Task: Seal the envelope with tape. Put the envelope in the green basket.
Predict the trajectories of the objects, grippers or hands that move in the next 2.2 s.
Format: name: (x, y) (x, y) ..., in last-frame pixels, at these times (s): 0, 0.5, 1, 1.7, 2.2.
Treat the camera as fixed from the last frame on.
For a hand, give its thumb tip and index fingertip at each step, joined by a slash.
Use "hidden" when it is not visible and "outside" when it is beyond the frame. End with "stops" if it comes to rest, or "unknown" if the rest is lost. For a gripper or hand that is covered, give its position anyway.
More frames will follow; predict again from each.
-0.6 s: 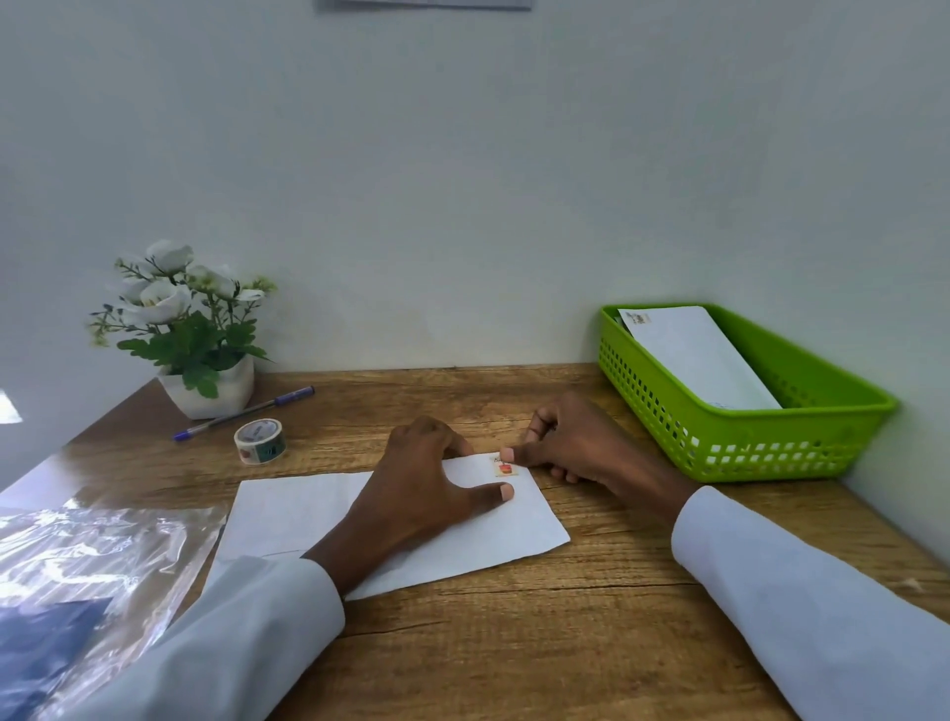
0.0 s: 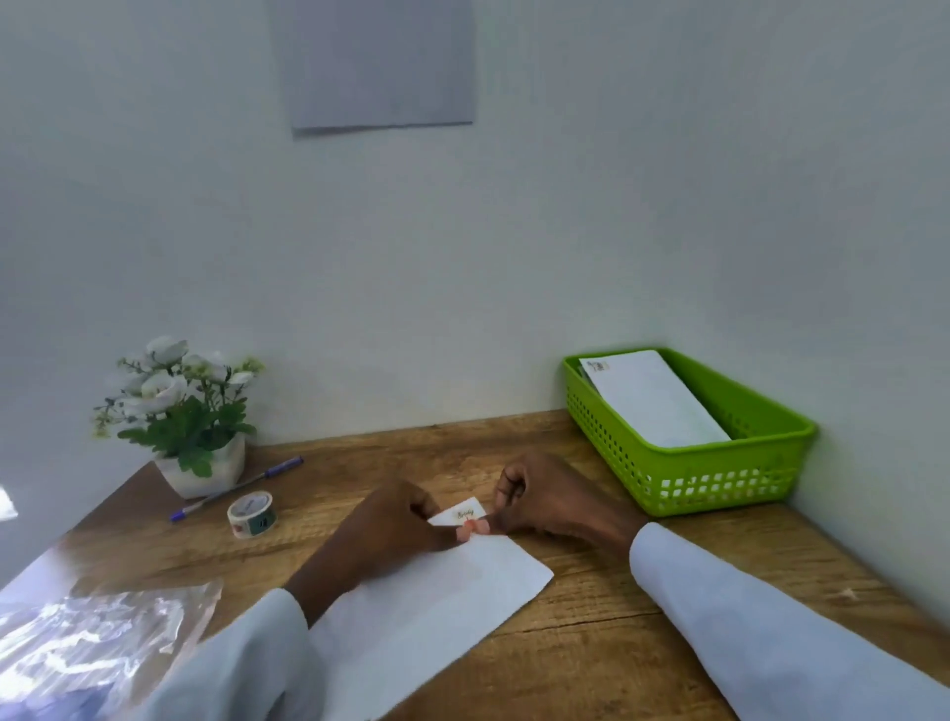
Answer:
white envelope with stamp: (413, 607) (460, 474) (616, 299) (655, 400) (656, 415)
left hand: (472, 531)/(444, 538) (455, 352)/(449, 384) (563, 247)/(562, 253) (608, 371)/(592, 359) (608, 391)/(593, 367)
right hand: (467, 528)/(495, 518) (507, 438)/(499, 427) (647, 248)/(648, 245) (693, 356)/(695, 355) (694, 367)/(680, 361)

